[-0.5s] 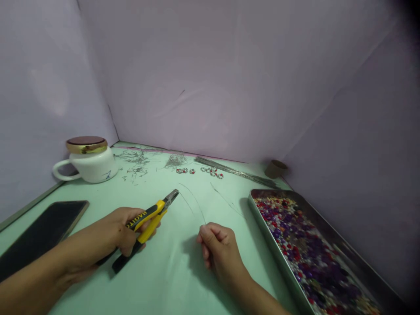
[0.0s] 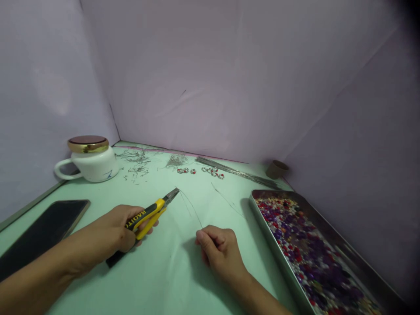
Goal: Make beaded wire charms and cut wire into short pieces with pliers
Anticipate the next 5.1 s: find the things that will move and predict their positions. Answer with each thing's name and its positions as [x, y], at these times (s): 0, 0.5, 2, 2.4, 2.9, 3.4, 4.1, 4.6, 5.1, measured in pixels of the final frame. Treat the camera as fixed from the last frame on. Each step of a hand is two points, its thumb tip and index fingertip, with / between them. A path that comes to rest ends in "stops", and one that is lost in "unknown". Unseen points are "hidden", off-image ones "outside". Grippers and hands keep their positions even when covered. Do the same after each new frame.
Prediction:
yellow and black pliers: hidden hidden [141, 205] [144, 210] [140, 215] stops
thin wire strand: [200, 226] [207, 221] [207, 221] [206, 220] [198, 230] [181, 286] [186, 241] [185, 236] [181, 248]
right hand: [198, 231]/[197, 250] [202, 225]/[201, 243] [204, 224]/[203, 244] [209, 224]/[211, 240] [203, 232]/[208, 254] [190, 302]/[202, 314] [189, 237]/[186, 237] [184, 243]/[183, 246] [182, 248]/[184, 253]

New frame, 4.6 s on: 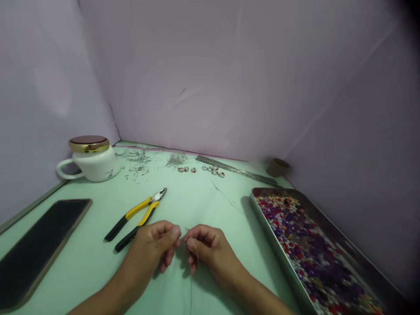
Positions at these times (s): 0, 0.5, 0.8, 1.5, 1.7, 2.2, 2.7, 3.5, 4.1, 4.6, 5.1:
thin wire strand: [186, 234] [182, 246] [181, 242] [175, 227] [172, 225] [168, 224] [169, 222] [179, 248] [180, 243] [175, 268] [171, 270]
left hand: [181, 226]/[178, 245] [182, 229]/[176, 245] [182, 228]/[175, 243] [168, 210]/[160, 222] [163, 204]/[156, 216] [157, 199]/[154, 214] [154, 197]/[157, 208] [180, 249]/[174, 258] [175, 250]/[168, 256] [158, 258]/[143, 272] [161, 250]/[152, 266]
right hand: [185, 240]/[184, 244] [183, 246]/[185, 250] [188, 237]/[183, 249] [190, 239]/[180, 247] [191, 245]/[179, 242] [189, 259]/[180, 244] [186, 259]/[180, 244] [184, 257]/[180, 251] [194, 244]/[188, 249] [186, 284]/[190, 295] [175, 273]/[179, 270]

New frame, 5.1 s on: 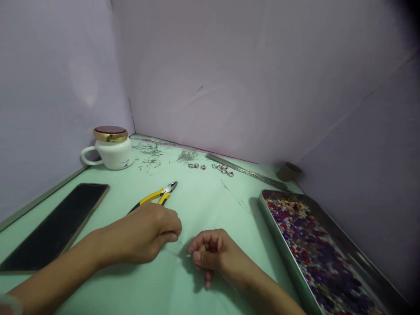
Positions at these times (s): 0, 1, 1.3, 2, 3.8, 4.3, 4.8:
yellow and black pliers: [155, 199] [155, 199] [155, 199] [172, 211] [189, 228] [190, 228] [188, 224]
thin wire strand: [183, 255] [195, 230] [192, 227] [219, 208] stops
left hand: [174, 235]/[165, 249] [194, 222]/[191, 231] [186, 209]/[182, 219] [158, 227]/[167, 224] [174, 252]/[192, 244] [176, 250]/[194, 242] [170, 247]/[186, 241]
right hand: [188, 257]/[189, 256] [195, 233]/[198, 242] [195, 237]/[194, 240] [223, 212]/[221, 218] [227, 216]/[227, 221] [228, 216]/[226, 222] [222, 209]/[217, 218]

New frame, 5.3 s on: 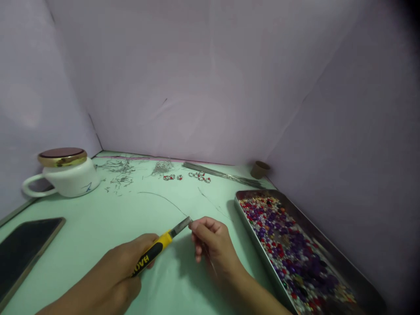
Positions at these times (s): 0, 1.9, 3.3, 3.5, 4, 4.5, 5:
yellow and black pliers: [156, 247] hidden [121, 208] [120, 208] [117, 212] [112, 218] [112, 218]
thin wire strand: [188, 219] [190, 221] [180, 230] [179, 229] [175, 235] [160, 268] [153, 266]
right hand: [191, 224]/[192, 231] [191, 223]/[193, 229] [183, 232]/[185, 238] [182, 232]/[184, 238] [178, 237]/[179, 245] [159, 271]/[162, 276] [158, 268]/[159, 276]

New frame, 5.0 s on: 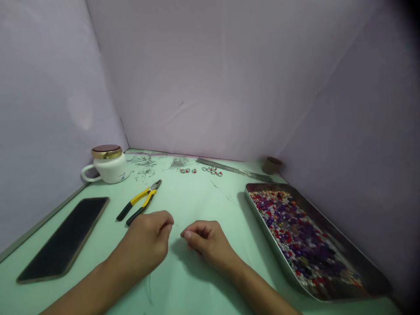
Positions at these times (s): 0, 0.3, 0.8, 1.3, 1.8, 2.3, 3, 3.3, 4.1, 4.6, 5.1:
thin wire strand: [178, 231] [182, 227] [178, 225] [178, 225] [178, 231] [177, 232] [182, 237] [184, 237] [182, 238] [182, 245] [184, 236]
left hand: [171, 226]/[173, 233] [178, 233]/[177, 234] [176, 231]/[176, 233] [172, 231]/[171, 231] [173, 231]/[173, 232] [175, 228]/[174, 230] [182, 238]/[180, 243] [181, 238]/[179, 246] [181, 237]/[180, 247] [179, 242]/[177, 251] [177, 224]/[176, 230]
right hand: [182, 232]/[182, 240] [187, 225]/[185, 233] [180, 225]/[179, 234] [178, 232]/[180, 245] [177, 247]/[181, 248] [181, 240]/[181, 236] [183, 240]/[179, 250] [182, 243]/[186, 248] [177, 246]/[185, 247] [183, 249]/[182, 256] [183, 238]/[188, 244]

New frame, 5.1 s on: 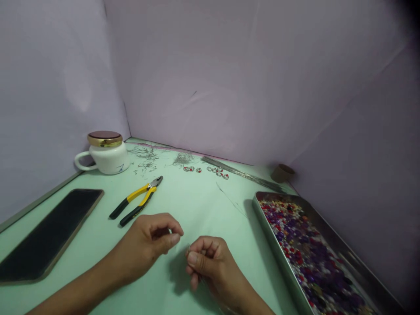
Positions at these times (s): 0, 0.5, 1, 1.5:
left hand: [179, 234]/[178, 241] [190, 251]/[186, 255] [191, 250]/[184, 254] [191, 248]/[186, 257]
right hand: [187, 254]/[190, 258] [188, 244]/[189, 244] [191, 240]/[189, 242] [187, 245]/[186, 249]

